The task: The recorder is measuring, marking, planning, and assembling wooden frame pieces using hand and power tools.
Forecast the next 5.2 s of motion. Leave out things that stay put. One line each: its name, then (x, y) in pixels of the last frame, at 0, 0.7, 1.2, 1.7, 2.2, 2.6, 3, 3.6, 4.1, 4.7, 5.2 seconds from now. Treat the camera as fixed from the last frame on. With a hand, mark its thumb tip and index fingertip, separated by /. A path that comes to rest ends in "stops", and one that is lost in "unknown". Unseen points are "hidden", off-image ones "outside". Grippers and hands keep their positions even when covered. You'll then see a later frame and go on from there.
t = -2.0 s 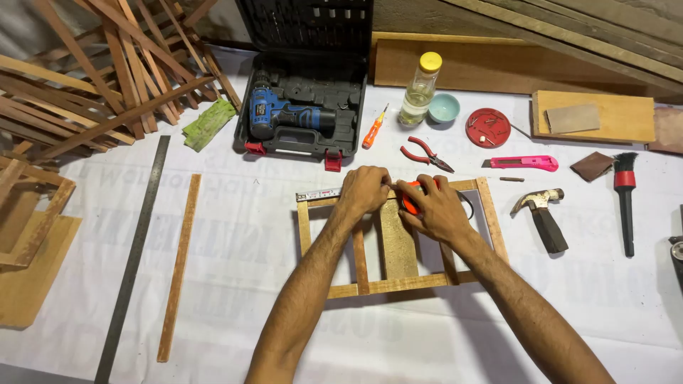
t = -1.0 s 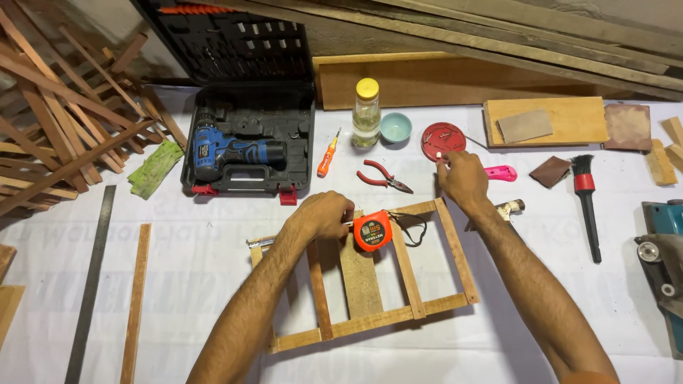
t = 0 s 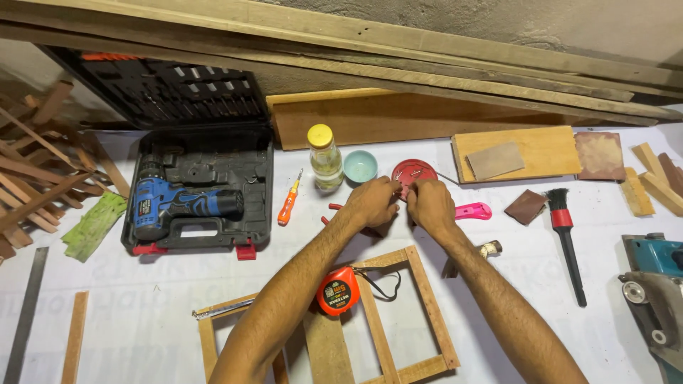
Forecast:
orange tape measure: (337, 291) (337, 280) (339, 270) (342, 272) (363, 258) (370, 267) (381, 257) (380, 258) (388, 266) stops
left hand: (393, 208)/(396, 191) (299, 285)/(306, 263) (306, 269)/(307, 265) (307, 282)/(308, 269) (288, 288)/(292, 269) (290, 290)/(304, 270) stops
right hand: (410, 191)/(414, 190) (335, 262)/(334, 256) (326, 301)/(333, 260) (328, 303)/(335, 259) (353, 289)/(356, 245) (360, 294)/(364, 254) (372, 286)/(370, 246) (369, 284)/(360, 244) (336, 288)/(325, 269) (311, 285)/(310, 275) (320, 281)/(314, 274)

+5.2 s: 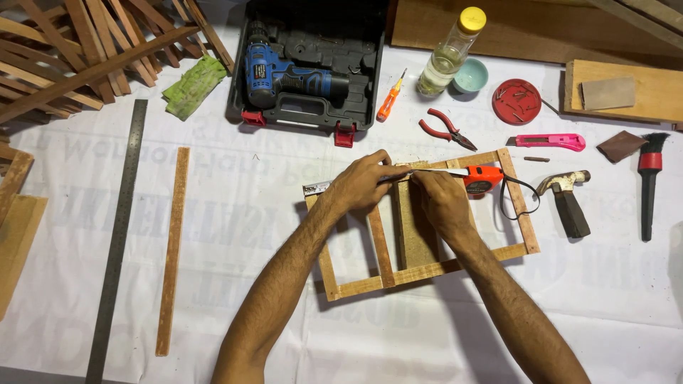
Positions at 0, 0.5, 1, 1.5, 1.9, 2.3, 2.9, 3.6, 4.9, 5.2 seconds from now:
orange tape measure: (481, 179) (483, 179) (482, 179) (487, 173) (472, 179) (479, 194) (474, 201) (314, 188) (239, 160) (239, 160)
long steel ruler: (117, 243) (117, 243) (117, 243) (117, 243) (117, 243) (117, 243) (117, 243) (117, 243) (109, 276) (121, 274)
left hand: (389, 187)/(409, 171) (390, 187)/(409, 171) (389, 188)/(409, 171) (396, 184)/(408, 171) (390, 179)/(387, 174) (396, 175)/(392, 171) (413, 176)/(405, 171) (328, 199)/(306, 163) (144, 184)/(118, 174) (147, 191)/(130, 190)
right hand: (420, 181)/(417, 173) (425, 183)/(422, 174) (423, 186)/(416, 172) (472, 176)/(471, 166) (469, 163)/(473, 157) (470, 162)/(474, 161) (455, 157)/(454, 161) (339, 143)/(331, 155) (180, 170)/(186, 160) (162, 187)/(166, 171)

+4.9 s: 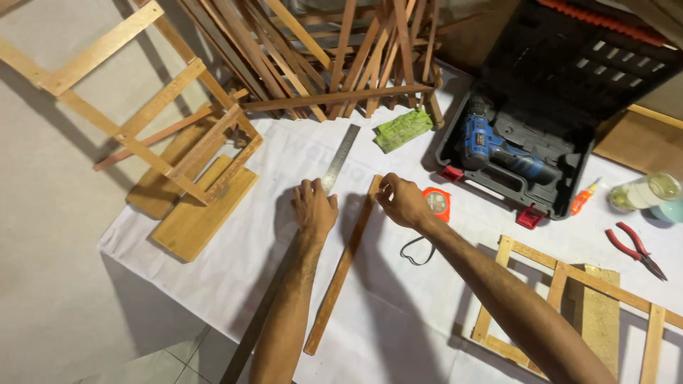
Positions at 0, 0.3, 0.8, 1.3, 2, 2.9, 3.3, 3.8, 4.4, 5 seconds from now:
ladder-shaped wooden frame: (598, 331) (598, 331) (598, 331) (598, 331) (592, 340) (616, 350) (622, 351) stops
long steel ruler: (286, 261) (290, 263) (309, 246) (416, 294) outside outside outside stops
small white chalk piece: hidden hidden hidden hidden hidden (613, 265) (601, 265) (600, 271) (603, 271) (608, 274)
left hand: (336, 194)/(321, 179) (331, 200)/(317, 194) (338, 203)/(335, 191) (472, 221)/(468, 214) (576, 341)/(559, 312) (574, 367)/(562, 333) (566, 365)/(551, 331) (566, 366)/(552, 331) (563, 364)/(550, 330) (563, 362)/(554, 331)
right hand: (378, 196)/(383, 188) (347, 202)/(353, 189) (355, 192)/(360, 193) (479, 200)/(480, 201) (627, 288)/(631, 281) (613, 270)/(613, 261) (602, 271)/(602, 260) (602, 276)/(603, 266) (600, 277)/(602, 267) (605, 280)/(605, 270)

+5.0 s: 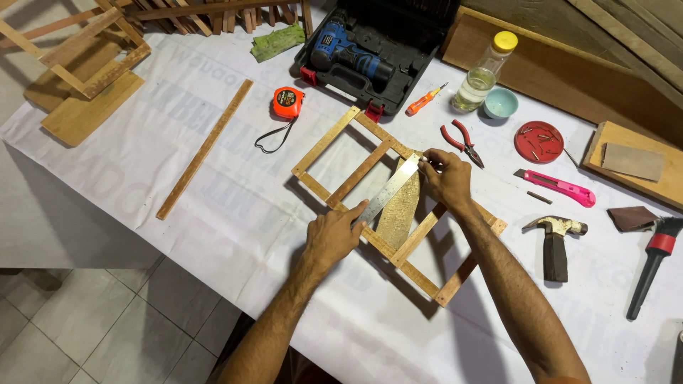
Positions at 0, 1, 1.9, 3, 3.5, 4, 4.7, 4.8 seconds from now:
long steel ruler: (331, 265) (338, 251) (337, 250) (336, 248) (331, 257) (324, 261) (321, 262) (320, 264)
left hand: (364, 224)/(364, 202) (364, 226)/(409, 165) (363, 227)/(409, 170) (364, 230)/(414, 170) (366, 230)/(414, 168) (373, 226)/(376, 213) (358, 230)/(369, 220) (357, 230)/(369, 219)
right hand: (420, 163)/(423, 157) (424, 165)/(429, 158) (425, 171)/(427, 166) (423, 182)/(422, 176) (378, 229)/(377, 222) (378, 233)/(375, 226) (373, 247)/(372, 236) (374, 239)/(376, 231)

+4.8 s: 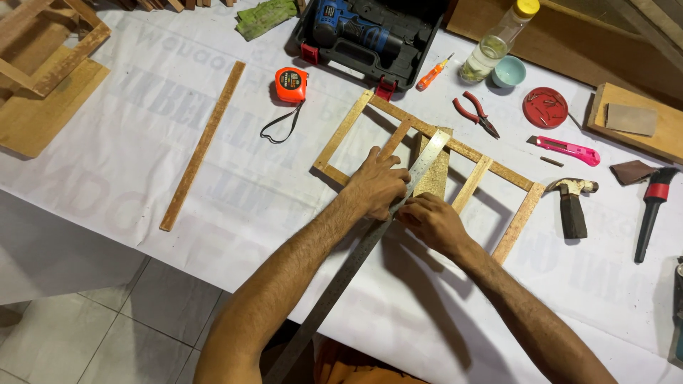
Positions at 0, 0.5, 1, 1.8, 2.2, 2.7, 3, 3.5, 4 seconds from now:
long steel ruler: (361, 253) (360, 256) (359, 256) (323, 228) (193, 155) (142, 137) (153, 136) (137, 156) (137, 156)
left hand: (383, 213)/(393, 201) (383, 218)/(395, 203) (402, 208)/(402, 190) (354, 174)/(349, 143) (249, 125)/(245, 95) (199, 106)/(195, 80) (206, 106)/(200, 82) (234, 78)/(235, 63) (434, 119)/(441, 107)
right hand: (401, 220)/(401, 211) (392, 235)/(392, 226) (435, 209)/(427, 197) (378, 146)/(371, 145) (270, 85)/(267, 90) (207, 66)/(214, 74) (218, 76)/(225, 77) (255, 71)/(254, 66) (446, 120)/(448, 114)

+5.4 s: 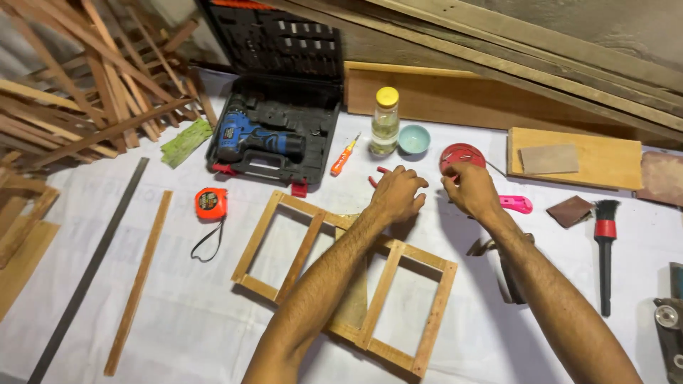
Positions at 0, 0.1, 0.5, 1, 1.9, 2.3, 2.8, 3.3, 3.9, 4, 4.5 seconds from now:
ladder-shaped wooden frame: (344, 282) (344, 282) (344, 282) (349, 274) (265, 267) (240, 278) (220, 285) (203, 291) (213, 315) (217, 318) (229, 306)
thick wooden block: (352, 283) (352, 283) (352, 283) (352, 283) (352, 283) (352, 283) (352, 283) (347, 267) (340, 258) (340, 256) (382, 264)
left hand: (422, 196)/(424, 186) (405, 202)/(406, 191) (315, 210)/(315, 199) (284, 250)/(269, 213) (187, 273)/(175, 262) (167, 303)/(156, 309) (213, 274)/(203, 267) (310, 292)/(309, 259) (305, 271)/(302, 253) (304, 270)/(301, 250) (358, 287)/(363, 263)
right hand: (444, 180)/(446, 174) (424, 184)/(426, 177) (327, 212)/(323, 204) (358, 258)/(364, 239) (354, 238)/(369, 219) (320, 219)/(329, 202) (296, 216)/(304, 201) (340, 279)/(381, 251) (326, 273)/(365, 262) (326, 273)/(365, 262) (368, 283)/(412, 272)

